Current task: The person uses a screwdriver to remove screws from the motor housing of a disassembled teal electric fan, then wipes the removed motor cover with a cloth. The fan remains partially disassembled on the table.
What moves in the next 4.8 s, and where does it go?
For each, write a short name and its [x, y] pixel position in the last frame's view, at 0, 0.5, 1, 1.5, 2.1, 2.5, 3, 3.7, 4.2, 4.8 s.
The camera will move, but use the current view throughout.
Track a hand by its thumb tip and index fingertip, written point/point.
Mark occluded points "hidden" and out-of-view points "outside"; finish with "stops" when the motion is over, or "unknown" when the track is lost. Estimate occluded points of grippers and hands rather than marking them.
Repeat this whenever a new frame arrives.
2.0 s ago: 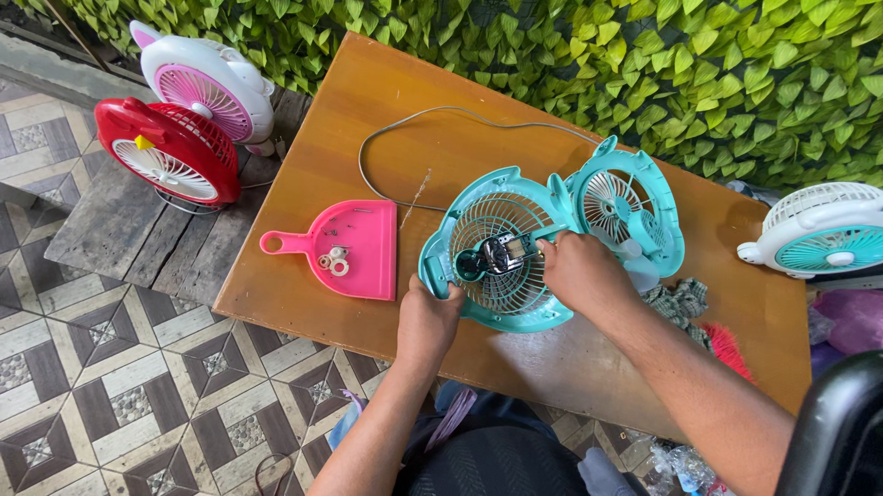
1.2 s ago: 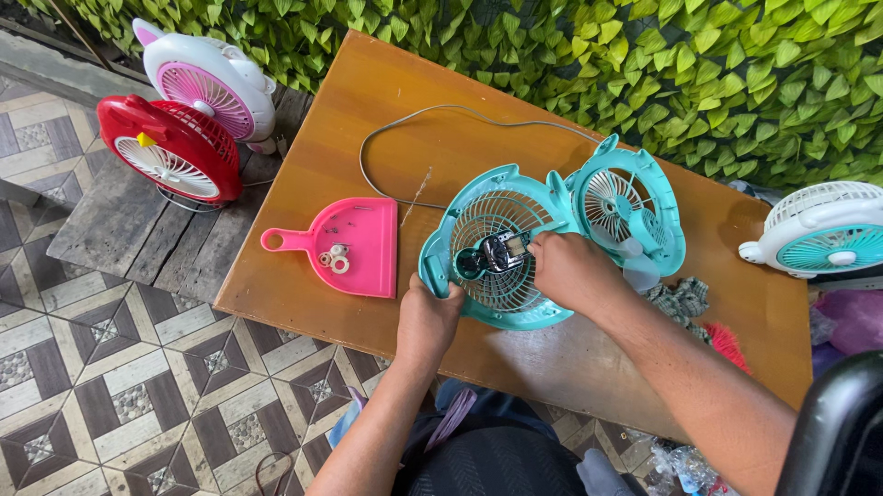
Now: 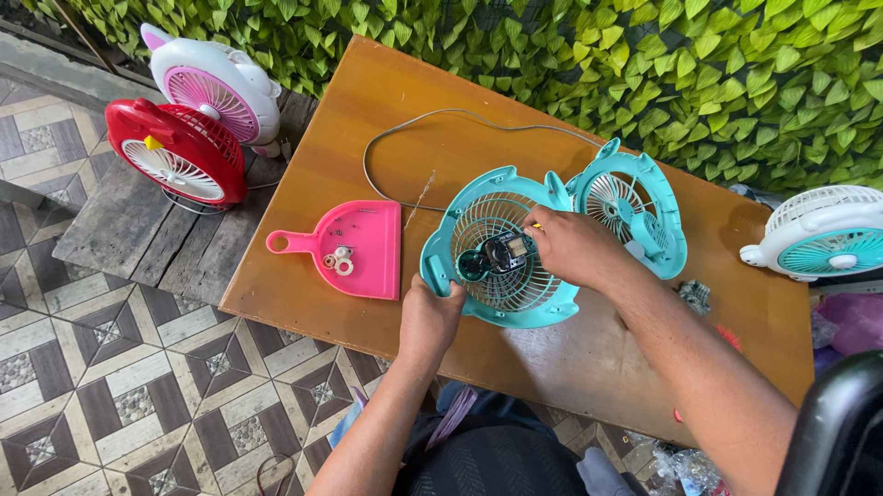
teal fan housing with motor: [502, 251] [502, 251] [510, 248] [504, 248] [504, 242] [508, 194] stops
yellow-handled screwdriver: [535, 226] [576, 293] [611, 352] [607, 352] [603, 343] [606, 342] stops
translucent fan blade: [635, 251] [635, 251] [635, 251] [635, 251] [635, 251] [635, 251] [626, 259] [587, 319] [612, 295] [632, 246]
teal vented motor cover: [642, 229] [642, 229] [642, 229] [642, 229] [642, 229] [642, 229] [642, 229] [642, 229] [642, 229] [701, 263]
left hand: [458, 282]/[440, 286] [455, 281]/[437, 285] [446, 279]/[440, 285] [427, 263]/[435, 282] [481, 281]/[487, 295] [486, 225]/[494, 243] [479, 330]/[486, 342] [547, 331]/[540, 333] [558, 299]/[562, 301] [605, 260]/[591, 264]
right hand: [528, 230]/[531, 227] [523, 211]/[537, 224] [611, 365]/[621, 352] [609, 364]/[620, 357] [604, 355]/[616, 348] [607, 354]/[618, 346] [642, 281]/[645, 283] [603, 344]/[602, 335] [650, 285]/[658, 277] [684, 286]/[718, 273]

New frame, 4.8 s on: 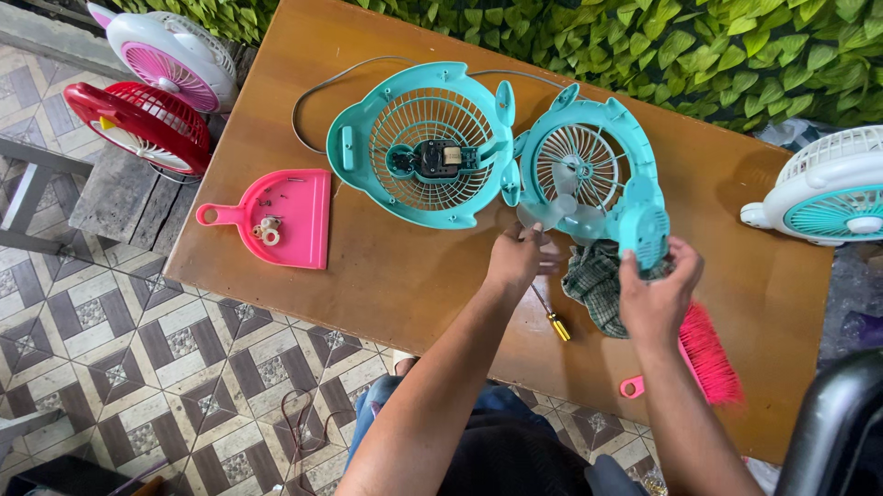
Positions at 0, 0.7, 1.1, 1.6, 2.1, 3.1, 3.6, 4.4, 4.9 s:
teal vented motor cover: [642, 227] [410, 300] [418, 286] [399, 285] [400, 282] [402, 276] [396, 268] hidden hidden
green checked cloth: [603, 285] [615, 283] [627, 322] [471, 323] [394, 276] [436, 266] [429, 245] [405, 246] [403, 229]
left hand: [537, 223]/[533, 226] [387, 274]/[410, 284] [406, 267]/[395, 272] [403, 319]/[372, 274] [389, 315]/[370, 274] [404, 308]/[381, 256] [401, 306]/[383, 249] [404, 279]/[384, 241] [403, 281]/[387, 243]
right hand: [624, 254]/[670, 239] [603, 307]/[621, 295] [646, 329]/[650, 313] [502, 339]/[500, 321] [388, 315]/[370, 280] [430, 297]/[430, 274] [439, 192]/[425, 193] [407, 272]/[399, 251] [415, 268]/[409, 251]

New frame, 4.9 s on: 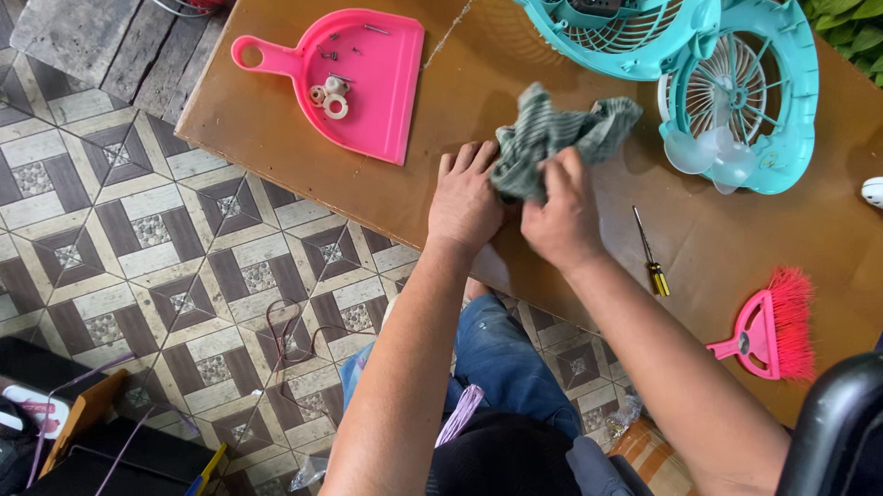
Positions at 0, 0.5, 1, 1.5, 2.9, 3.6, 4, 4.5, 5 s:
teal vented motor cover: hidden [522, 177] [537, 223] [542, 226] [531, 209] [496, 219] [487, 218] stops
green checked cloth: [552, 138] [563, 126] [618, 218] [586, 241] [533, 277] [570, 233] [550, 250] [554, 252] [550, 239]
left hand: [516, 204]/[507, 156] [528, 209]/[491, 168] [519, 256]/[546, 192] [533, 257]/[554, 200] [499, 256]/[503, 217] [496, 213]/[455, 184] [494, 248]/[468, 184] stops
right hand: [543, 190]/[546, 168] [562, 171]/[574, 147] [630, 240]/[649, 238] [595, 269]/[613, 236] [522, 247]/[528, 236] [559, 259]/[571, 218] [535, 288]/[528, 241] [520, 284]/[533, 242] [521, 271]/[540, 225]

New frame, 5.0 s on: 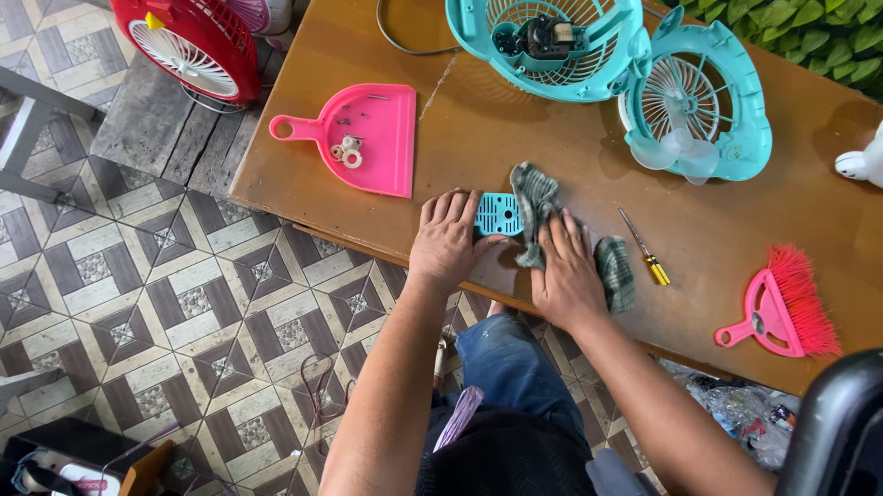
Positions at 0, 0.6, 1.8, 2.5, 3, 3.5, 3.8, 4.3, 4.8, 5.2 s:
teal vented motor cover: [497, 214] [502, 212] [535, 226] [528, 218] stops
green checked cloth: [556, 231] [553, 223] [612, 254] [584, 220] [579, 212] [563, 204] [561, 208] [565, 208] [567, 206] [560, 223]
left hand: [506, 238]/[475, 188] [511, 238]/[479, 185] [516, 213]/[461, 185] [534, 249]/[508, 200] [529, 243]/[504, 198] [512, 242]/[506, 198] [527, 247]/[504, 203] [529, 242]/[506, 197] [522, 236]/[508, 195] [533, 240]/[506, 194]
right hand: [535, 263]/[545, 221] [533, 255]/[545, 214] [582, 273]/[594, 242] [544, 241]/[535, 212] [547, 226]/[547, 202] [540, 222]/[537, 209] [536, 223]/[535, 214] [542, 218]/[539, 199] [542, 219]/[538, 202] [550, 212]/[553, 195]

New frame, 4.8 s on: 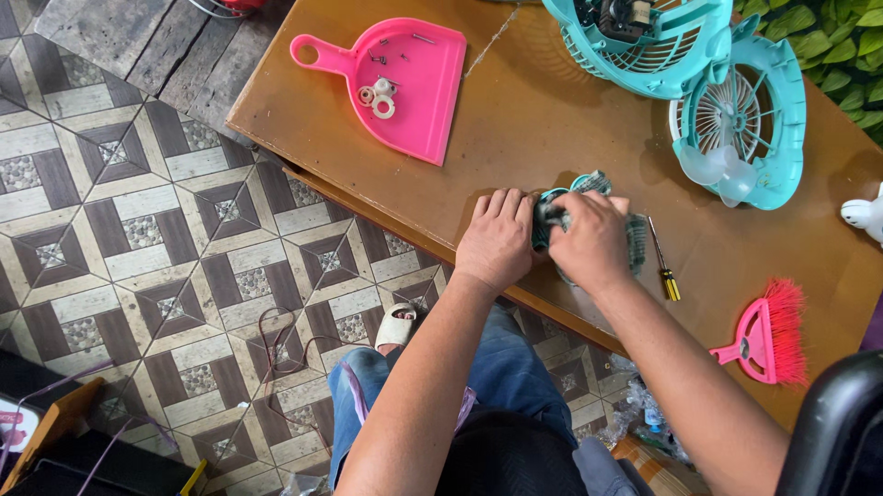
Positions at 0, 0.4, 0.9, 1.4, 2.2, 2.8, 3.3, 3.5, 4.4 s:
teal vented motor cover: [548, 216] [546, 217] [552, 214] [548, 218] [548, 214] [546, 229] [540, 221] [541, 218] [548, 253]
green checked cloth: [590, 216] [581, 233] [622, 228] [608, 222] [623, 264] [623, 264] [592, 256] [586, 255] [587, 276]
left hand: [537, 239]/[530, 194] [550, 245]/[531, 193] [546, 246]/[529, 191] [542, 249]/[526, 194] [523, 225]/[537, 154] [534, 260]/[539, 196] [533, 254]/[526, 192] [525, 255]/[522, 194] [521, 249]/[560, 268]
right hand: [561, 225]/[561, 207] [572, 220]/[578, 202] [626, 212]/[629, 200] [592, 217]/[593, 203] [585, 272]/[595, 247] [584, 265]/[606, 232] [562, 275]/[604, 225] [549, 267]/[589, 216] [603, 233]/[619, 211]

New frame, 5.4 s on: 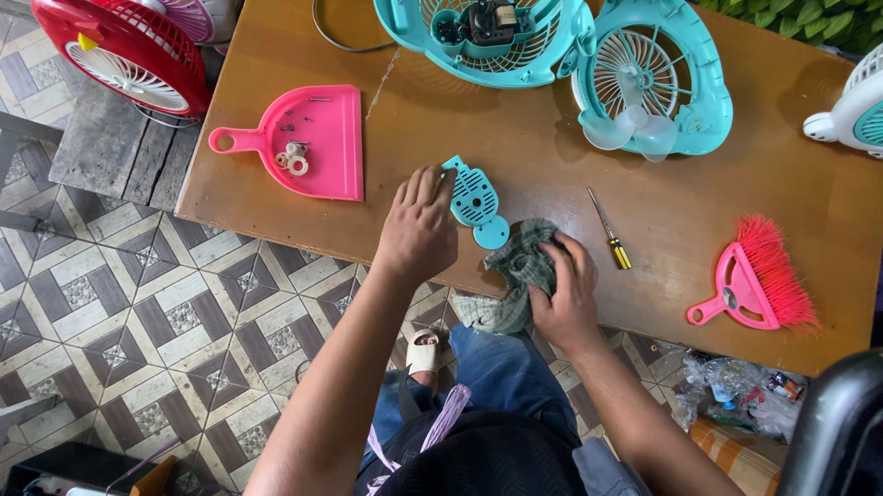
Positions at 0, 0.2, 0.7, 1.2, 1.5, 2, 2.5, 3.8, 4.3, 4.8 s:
teal vented motor cover: [473, 198] [483, 204] [466, 208] [464, 195] [464, 196] [477, 199] [465, 207] [450, 202] [459, 201] [458, 199]
green checked cloth: [516, 273] [515, 268] [486, 255] [460, 254] [453, 282] [488, 235] [490, 261] [469, 242] [499, 255] [704, 196]
left hand: [451, 216]/[450, 167] [478, 230]/[474, 174] [463, 238]/[444, 177] [460, 229]/[437, 169] [462, 222]/[433, 170] [465, 222]/[451, 212] [453, 239]/[443, 187] [447, 244]/[428, 188] [453, 237]/[426, 189] [453, 235]/[426, 186]
right hand: [532, 280]/[547, 247] [534, 275]/[540, 231] [513, 260]/[496, 218] [476, 230]/[494, 187] [472, 279]/[475, 236] [466, 256]/[506, 212] [510, 231]/[510, 196] [492, 231]/[460, 185] [537, 221]/[523, 172] [742, 184]/[771, 173]

